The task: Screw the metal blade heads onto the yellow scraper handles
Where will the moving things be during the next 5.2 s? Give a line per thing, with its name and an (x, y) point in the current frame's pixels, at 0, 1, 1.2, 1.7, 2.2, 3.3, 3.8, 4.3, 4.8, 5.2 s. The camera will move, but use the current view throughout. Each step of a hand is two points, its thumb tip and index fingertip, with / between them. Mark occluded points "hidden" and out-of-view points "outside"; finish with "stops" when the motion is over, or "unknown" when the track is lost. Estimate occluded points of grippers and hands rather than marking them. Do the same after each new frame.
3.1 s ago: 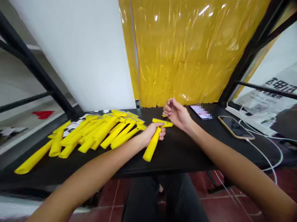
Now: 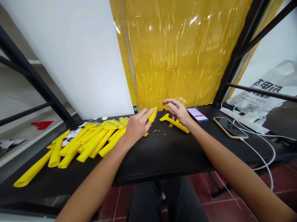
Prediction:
yellow scraper handle: (151, 117) (151, 125) (149, 123) (150, 127) stops
metal scraper blade: hidden (159, 119) (157, 118) (156, 124) (158, 124) (167, 127) (168, 125) (168, 125) stops
small yellow clamp plate: (154, 114) (153, 124) (151, 120) (152, 127) (155, 127) (161, 131) stops
left hand: (151, 119)/(155, 114) (146, 126)/(151, 119) (145, 124)/(151, 116) (148, 126)/(154, 121) (149, 127)/(151, 123) (147, 128)/(151, 119) (149, 129)/(152, 120) (147, 127)/(153, 116) (146, 127)/(151, 119) (147, 127)/(153, 119)

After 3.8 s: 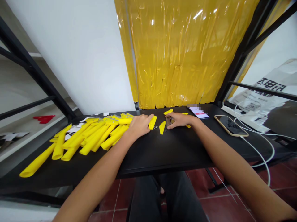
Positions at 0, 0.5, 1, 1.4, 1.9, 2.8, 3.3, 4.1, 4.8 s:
yellow scraper handle: (152, 123) (153, 121) (153, 122) (154, 123) (154, 122) (147, 109) (140, 128) (141, 134) (140, 134)
metal scraper blade: (168, 122) (169, 122) (171, 119) (169, 120) (170, 121) (158, 98) (154, 101) (151, 112) (150, 112)
left hand: (150, 125)/(153, 117) (148, 123)/(154, 113) (147, 123)/(152, 115) (148, 124)/(154, 116) (147, 124)/(154, 117) (144, 113)/(143, 96) (153, 107)/(150, 109) (155, 111)/(151, 116) (154, 111)/(150, 116)
right hand: (168, 130)/(164, 119) (168, 129)/(165, 118) (169, 127)/(167, 118) (168, 125)/(168, 122) (170, 127)/(167, 121) (163, 107)/(161, 102) (165, 103)/(163, 103) (157, 118)/(158, 121) (156, 116)/(156, 119)

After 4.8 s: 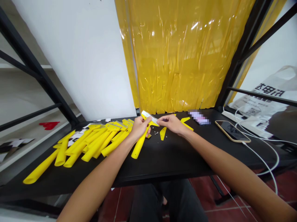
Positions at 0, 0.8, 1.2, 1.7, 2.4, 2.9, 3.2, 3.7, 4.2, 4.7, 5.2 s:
small yellow clamp plate: (163, 133) (163, 133) (163, 132) (167, 117) (153, 118) (153, 123) (153, 121) (152, 121) (148, 120) stops
left hand: (154, 117)/(151, 122) (152, 120)/(149, 122) (152, 119)/(149, 121) (152, 119)/(149, 121) (152, 120)/(150, 122) (153, 122)/(152, 123) (158, 123)/(156, 123) (155, 123)/(153, 123) (152, 121)/(150, 122) stops
right hand: (156, 122)/(156, 125) (161, 135)/(162, 130) (163, 134)/(162, 128) (164, 119)/(164, 117) (157, 119)/(159, 119) (155, 123)/(155, 121) (154, 123)/(155, 121) (160, 122)/(159, 123) (166, 135)/(164, 137) (154, 128)/(152, 127) (154, 129)/(153, 130)

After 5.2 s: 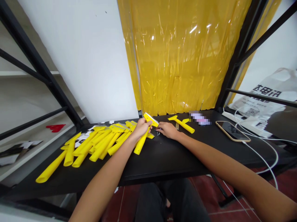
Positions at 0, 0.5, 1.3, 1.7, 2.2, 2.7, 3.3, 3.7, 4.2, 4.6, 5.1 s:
yellow scraper handle: (142, 139) (145, 140) (149, 140) (150, 140) (144, 135) (144, 137) (145, 143) (144, 145) (144, 141) (156, 126) (153, 125)
metal scraper blade: (152, 118) (157, 119) (159, 118) (158, 118) (150, 114) (153, 117) (162, 123) (161, 123) (160, 123) (163, 123) (157, 119)
small yellow clamp plate: (151, 120) (155, 121) (158, 121) (157, 121) (149, 117) (152, 119) (161, 127) (160, 127) (159, 126) (161, 126) (155, 122)
left hand: (153, 122)/(152, 123) (158, 123)/(156, 123) (158, 123)/(160, 121) (157, 122)/(159, 120) (150, 118)/(148, 116) (153, 120)/(152, 118) (164, 128)/(161, 123) (162, 128)/(160, 125) (161, 127)/(157, 121) (157, 127)/(159, 116) (155, 126)/(157, 123)
right hand: (157, 130)/(156, 131) (162, 117)/(160, 117) (162, 116)/(161, 116) (163, 115)/(162, 115) (166, 128)/(164, 129) (163, 130)/(162, 130) (159, 123)/(158, 123) (158, 123)/(158, 121) (158, 124)/(158, 126) (159, 124)/(161, 124) (163, 122)/(163, 123)

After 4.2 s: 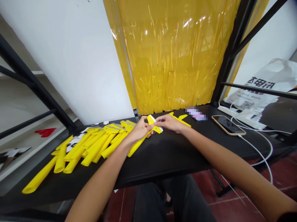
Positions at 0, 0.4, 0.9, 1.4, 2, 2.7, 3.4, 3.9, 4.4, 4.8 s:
yellow scraper handle: (140, 142) (151, 125) (148, 124) (139, 137) (140, 138) (139, 139) (139, 135) stops
metal scraper blade: (155, 121) (158, 121) (152, 118) (146, 113) (149, 114) (148, 115) (142, 113) (142, 113) (141, 112) (140, 112)
small yellow clamp plate: (155, 125) (157, 124) (150, 121) (145, 117) (149, 119) (148, 119) (142, 116) (142, 116) (140, 116) (139, 115)
left hand: (156, 125)/(152, 120) (152, 126)/(154, 115) (151, 125)/(153, 122) (151, 121)/(150, 124) (155, 123)/(153, 126) (155, 124)/(154, 127) (148, 120)/(146, 121) (148, 119)/(148, 121) (146, 119)/(146, 121) (146, 119)/(145, 121)
right hand: (153, 123)/(153, 125) (154, 123)/(157, 123) (158, 120)/(158, 121) (162, 125)/(162, 126) (154, 120)/(154, 121) (153, 120)/(157, 120) (162, 107)/(160, 108) (160, 110)/(158, 110) (159, 116)/(154, 111) (158, 115)/(157, 114)

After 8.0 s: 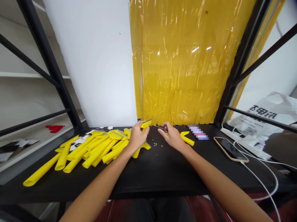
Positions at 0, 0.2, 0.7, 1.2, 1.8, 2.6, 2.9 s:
thin metal screwdriver: (160, 127) (158, 127) (158, 127) (158, 129) (159, 137) (160, 133) (157, 138)
right hand: (161, 130)/(161, 129) (162, 129)/(161, 131) (162, 129)/(162, 131) (161, 130)/(161, 136) (163, 143)/(164, 145) (160, 139)/(160, 142) (157, 139)/(155, 140)

